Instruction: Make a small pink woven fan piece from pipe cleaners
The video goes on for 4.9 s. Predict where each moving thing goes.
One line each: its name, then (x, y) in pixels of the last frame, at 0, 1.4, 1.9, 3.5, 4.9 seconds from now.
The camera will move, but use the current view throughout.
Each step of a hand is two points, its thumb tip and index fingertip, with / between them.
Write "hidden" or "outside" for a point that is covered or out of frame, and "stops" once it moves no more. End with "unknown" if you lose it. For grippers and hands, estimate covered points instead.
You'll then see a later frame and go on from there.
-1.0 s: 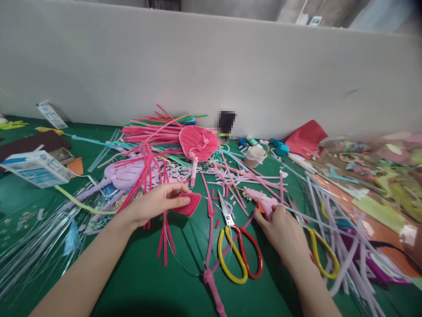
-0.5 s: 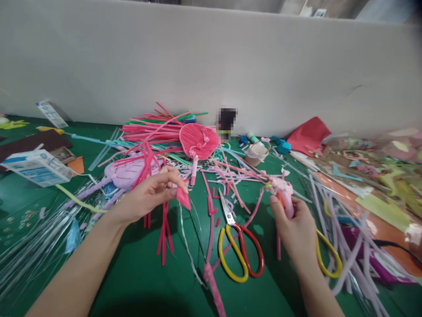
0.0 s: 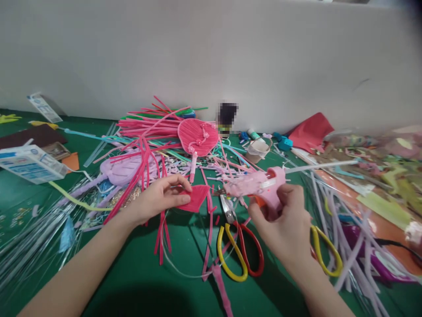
pink woven fan piece on wire hoop with handle: (195, 199) (195, 200) (196, 200) (197, 211) (198, 213)
pink hot glue gun: (260, 186) (238, 200) (239, 200) (265, 193) (258, 192)
left hand: (194, 199)/(189, 195) (196, 198)/(193, 189) (196, 199)/(193, 190) (196, 204)/(196, 201) (197, 206)/(199, 202)
right hand: (251, 200)/(274, 197) (237, 210)/(253, 209) (239, 210)/(254, 209) (261, 190)/(275, 199) (236, 87)/(233, 100)

